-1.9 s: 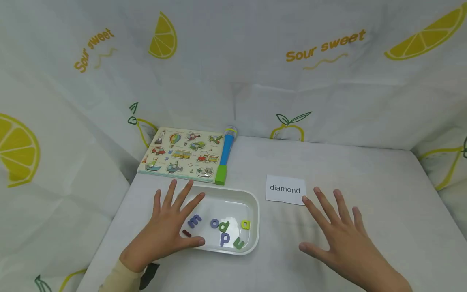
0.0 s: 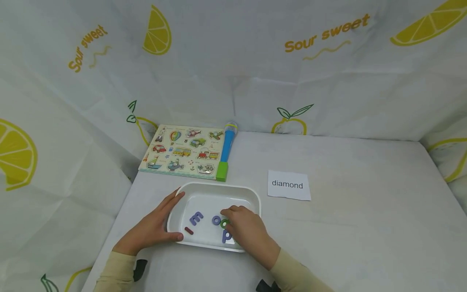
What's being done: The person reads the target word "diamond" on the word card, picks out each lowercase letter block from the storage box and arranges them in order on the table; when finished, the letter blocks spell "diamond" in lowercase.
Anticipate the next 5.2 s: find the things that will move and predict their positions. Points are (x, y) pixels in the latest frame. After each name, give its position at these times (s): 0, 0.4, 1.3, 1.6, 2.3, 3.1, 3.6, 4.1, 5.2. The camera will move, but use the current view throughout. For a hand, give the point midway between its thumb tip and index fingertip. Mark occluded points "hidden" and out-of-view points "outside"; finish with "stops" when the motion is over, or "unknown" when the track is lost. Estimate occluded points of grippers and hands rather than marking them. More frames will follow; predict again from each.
green letter d: (225, 224) (224, 224) (222, 227) (223, 228) (224, 224) (279, 200) (272, 221) stops
right hand: (229, 221) (229, 221) (227, 225) (227, 227) (227, 227) (281, 198) (277, 218) (275, 217) (270, 212)

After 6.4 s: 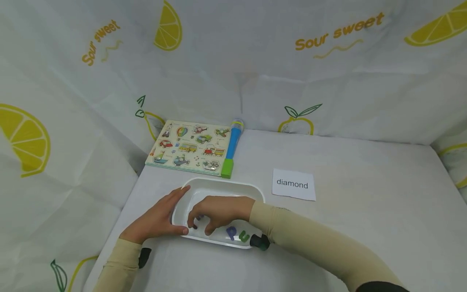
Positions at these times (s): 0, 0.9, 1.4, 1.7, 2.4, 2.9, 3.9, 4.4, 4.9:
dark red letter i: (194, 225) (191, 223) (192, 225) (192, 223) (231, 197) (280, 195) (282, 220) stops
right hand: (203, 234) (194, 230) (195, 234) (198, 231) (232, 195) (284, 193) (286, 219) stops

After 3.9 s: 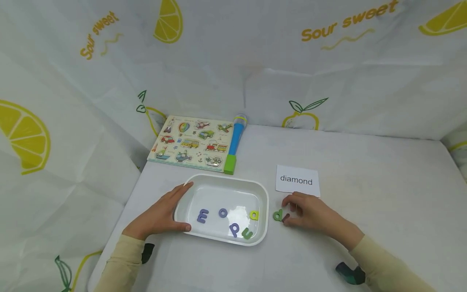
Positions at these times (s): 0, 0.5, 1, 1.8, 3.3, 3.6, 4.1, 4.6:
yellow letter a: (254, 215) (254, 215) (254, 215) (254, 215) (242, 216) (242, 216) (273, 205) (298, 209)
right hand: (290, 217) (288, 217) (289, 215) (253, 214) (236, 217) (238, 214) (275, 202) (302, 206)

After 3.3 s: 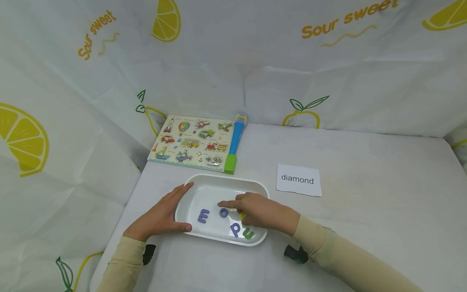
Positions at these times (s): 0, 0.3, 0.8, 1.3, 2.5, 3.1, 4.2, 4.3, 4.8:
yellow letter a: (243, 216) (242, 217) (274, 205) (299, 209) (295, 216) stops
right hand: (236, 217) (239, 214) (275, 203) (303, 206) (299, 215) (275, 211) (208, 230) (206, 229) (203, 225)

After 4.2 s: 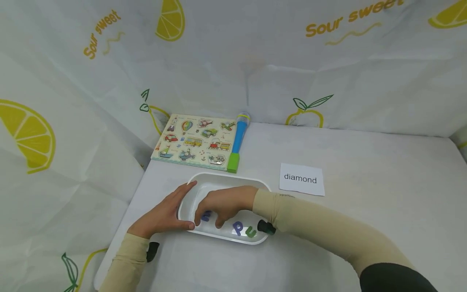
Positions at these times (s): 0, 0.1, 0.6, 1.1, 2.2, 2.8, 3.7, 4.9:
purple letter m: (207, 216) (207, 216) (205, 217) (205, 220) (294, 198) (310, 217) stops
right hand: (211, 228) (209, 227) (206, 224) (207, 225) (297, 196) (316, 214) (310, 216) (229, 217)

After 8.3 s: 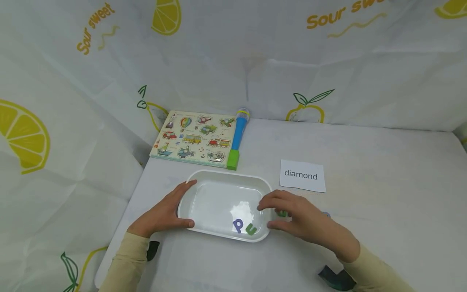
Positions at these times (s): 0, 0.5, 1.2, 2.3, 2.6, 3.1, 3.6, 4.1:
green letter n: (251, 230) (251, 230) hidden (304, 197) (338, 213) (336, 217) stops
right hand: (270, 221) (243, 229) (242, 225) (308, 196) (341, 207) (339, 214) (311, 211) (245, 228)

